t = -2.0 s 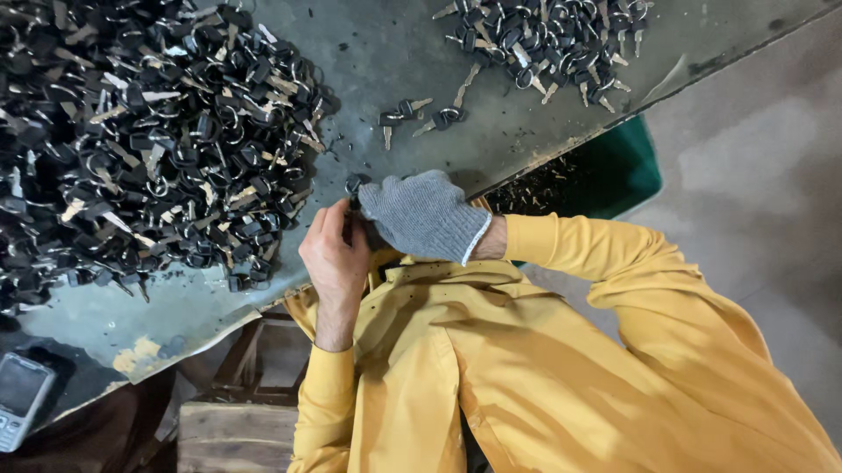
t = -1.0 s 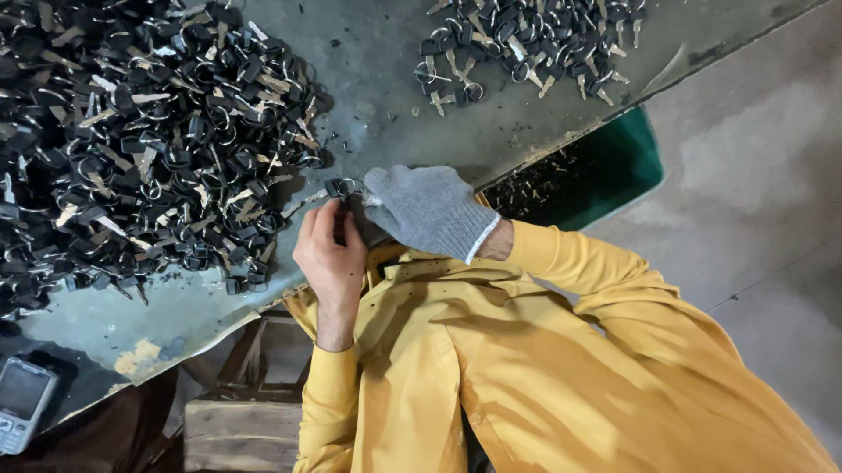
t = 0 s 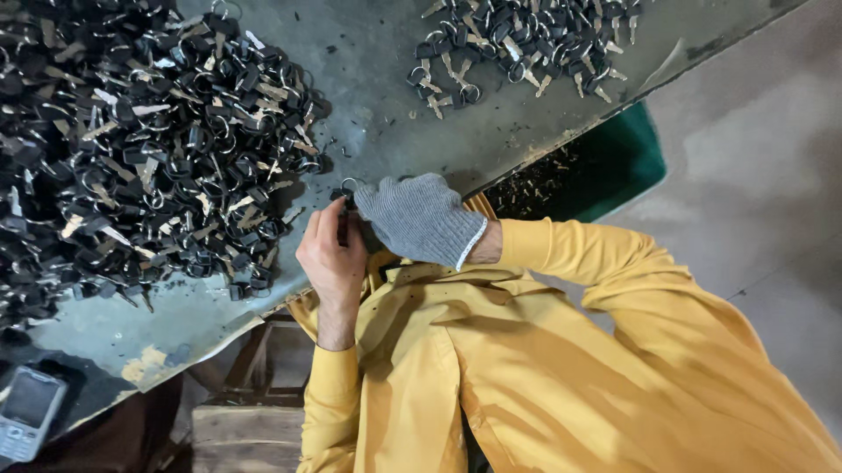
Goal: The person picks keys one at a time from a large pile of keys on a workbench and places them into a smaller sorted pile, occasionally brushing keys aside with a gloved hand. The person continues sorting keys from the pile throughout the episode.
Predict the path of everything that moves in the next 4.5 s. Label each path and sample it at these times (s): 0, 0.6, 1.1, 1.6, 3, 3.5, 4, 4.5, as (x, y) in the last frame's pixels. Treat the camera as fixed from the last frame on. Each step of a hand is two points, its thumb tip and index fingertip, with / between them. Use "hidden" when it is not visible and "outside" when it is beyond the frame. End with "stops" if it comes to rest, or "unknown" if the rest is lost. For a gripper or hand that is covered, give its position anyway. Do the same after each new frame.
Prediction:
black-headed key pair on ring: (345, 193) (352, 198) (322, 174) (322, 174) (322, 174) (322, 174) (357, 145) (358, 142)
black-headed key pair on ring: hidden hidden hidden (350, 196) (347, 197) (352, 199) (333, 177) (351, 200)
left hand: (347, 214)/(341, 193) (350, 212)/(347, 199) (345, 203)/(341, 182) (350, 209)/(343, 201) (351, 208)/(336, 181) (358, 211)/(347, 185) (339, 192)/(330, 180) (353, 205)/(341, 196)

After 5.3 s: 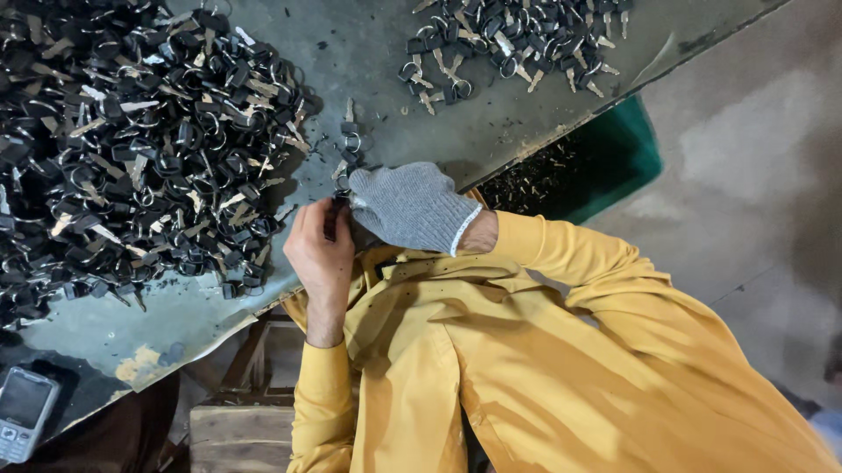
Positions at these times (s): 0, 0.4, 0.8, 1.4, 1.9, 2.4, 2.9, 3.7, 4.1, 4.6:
black-headed key pair on ring: (341, 193) (346, 189) (342, 184) (343, 185) (362, 190) (361, 171) (362, 175) (366, 172) (365, 173) (359, 176)
left hand: (341, 205)/(327, 194) (339, 206)/(334, 200) (341, 203)/(335, 193) (342, 203)/(337, 192) (355, 212)/(355, 187) (362, 195)/(352, 185) (357, 203)/(351, 190) (360, 203)/(357, 190) (359, 203)/(356, 191) (360, 201)/(355, 180)
right hand: (364, 203)/(371, 187) (364, 205)/(370, 190) (363, 204)/(370, 187) (358, 203)/(371, 187) (373, 198)/(384, 172) (384, 205)/(397, 189) (380, 207)/(393, 191) (375, 198)/(387, 183) (377, 195)/(385, 181) (384, 210)/(392, 190)

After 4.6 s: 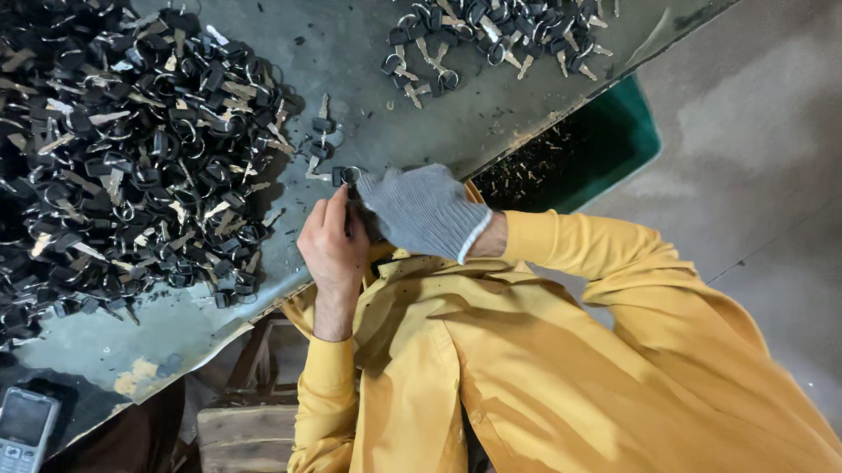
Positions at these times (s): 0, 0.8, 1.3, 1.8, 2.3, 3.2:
black-headed key pair on ring: (322, 137) (322, 137) (322, 137) (365, 79) hidden hidden
black-headed key pair on ring: (346, 176) (347, 189) (357, 142) (385, 56) hidden hidden
small bunch of black-headed keys: hidden hidden (253, 234) (249, 247) (321, 187) (331, 182)
left hand: (349, 202)/(342, 180) (348, 204)/(334, 171) (354, 215)/(344, 189) (257, 262)/(225, 251) (302, 216)/(299, 177) (356, 209)/(355, 186)
right hand: (374, 209)/(381, 189) (360, 218)/(364, 187) (363, 178)/(377, 147) (365, 119)/(373, 91) (403, 82)/(418, 48) (362, 203)/(354, 169)

